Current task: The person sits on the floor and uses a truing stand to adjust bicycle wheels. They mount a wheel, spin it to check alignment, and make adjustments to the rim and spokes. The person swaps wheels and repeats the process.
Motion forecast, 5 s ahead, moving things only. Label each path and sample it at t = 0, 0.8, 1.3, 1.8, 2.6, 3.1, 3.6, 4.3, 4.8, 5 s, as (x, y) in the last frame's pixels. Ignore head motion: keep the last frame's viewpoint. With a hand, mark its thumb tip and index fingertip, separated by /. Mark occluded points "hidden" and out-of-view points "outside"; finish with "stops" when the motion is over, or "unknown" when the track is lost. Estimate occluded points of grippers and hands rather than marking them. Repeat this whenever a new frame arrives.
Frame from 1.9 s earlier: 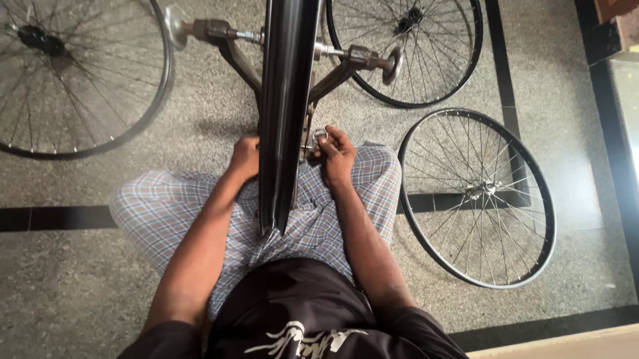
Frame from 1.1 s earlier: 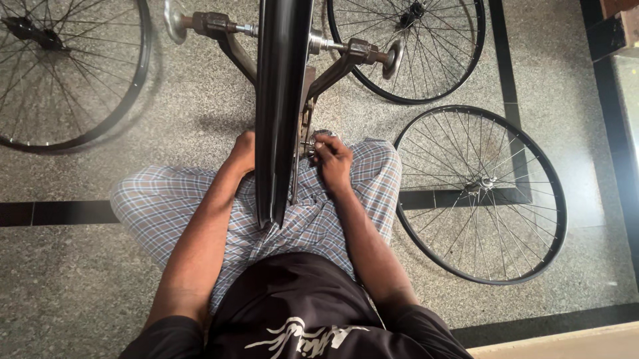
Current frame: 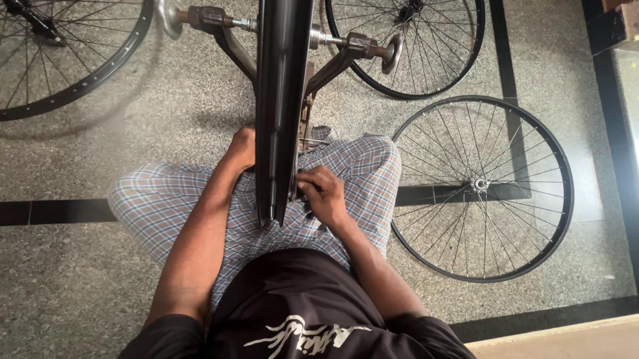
black spoked bicycle wheel: (282, 100) (279, 101) (277, 102) (284, 102) (285, 99) (288, 102) (293, 89) (313, 76) (300, 60) (301, 63)
small metal spoke wrench: (306, 202) (297, 213) hidden hidden (302, 190) (305, 199) hidden hidden (340, 73) hidden
left hand: (273, 146)/(268, 143) (272, 148)/(269, 141) (272, 147)/(267, 145) (274, 143)/(270, 144) (282, 169)/(271, 156) (288, 179)/(279, 165) (247, 223)/(261, 201) (249, 201)/(256, 157) (266, 201)/(268, 172) (240, 191)/(258, 150)
right hand: (303, 184)/(300, 177) (285, 216)/(284, 197) (281, 203)/(280, 195) (272, 226)/(282, 214) (288, 169)/(287, 165) (296, 181)/(290, 174) (276, 200)/(266, 179) (264, 162)/(313, 163) (333, 97)/(344, 86) (302, 147)/(306, 135)

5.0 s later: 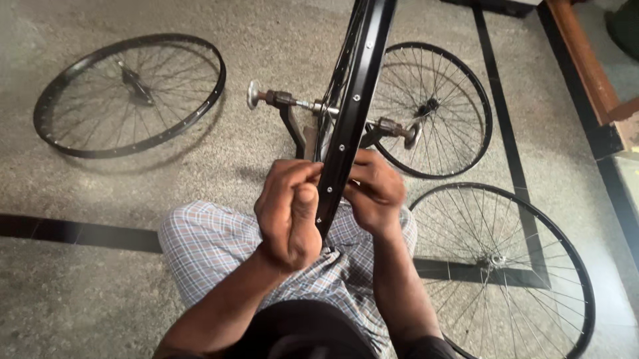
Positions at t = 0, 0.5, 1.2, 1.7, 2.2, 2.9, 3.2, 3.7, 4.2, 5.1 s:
black spoked bicycle wheel: (349, 120) (355, 120) (351, 124) (350, 126) (353, 123) (351, 123) (356, 124) (348, 124) (342, 137) (325, 147)
left hand: (308, 192)/(318, 171) (311, 184)/(315, 158) (311, 179)/(317, 157) (311, 176)/(317, 155) (329, 210)/(323, 187) (316, 178)/(319, 155) (317, 177)/(323, 155) (337, 188)/(320, 141) (335, 152)/(337, 104) (280, 226)/(275, 238)
right hand: (340, 182)/(344, 172) (341, 205)/(334, 166) (339, 200)/(340, 184) (343, 209)/(335, 173) (352, 145)/(358, 136) (346, 171)/(330, 153) (328, 172)/(351, 165) (341, 203)/(341, 189) (361, 182)/(356, 178) (329, 175)/(330, 170)

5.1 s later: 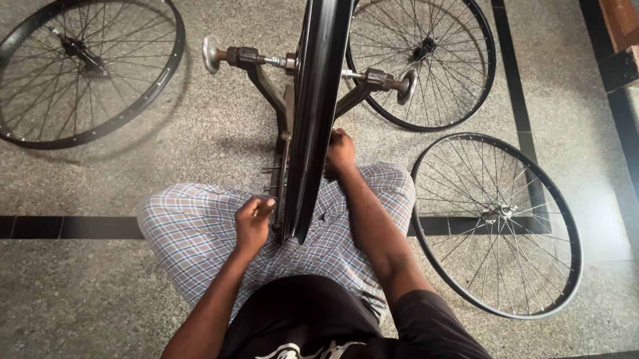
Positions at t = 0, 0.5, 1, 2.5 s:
left hand: (272, 203)/(268, 214) (279, 210)/(277, 203) (286, 210)/(286, 188) (288, 245)/(282, 243)

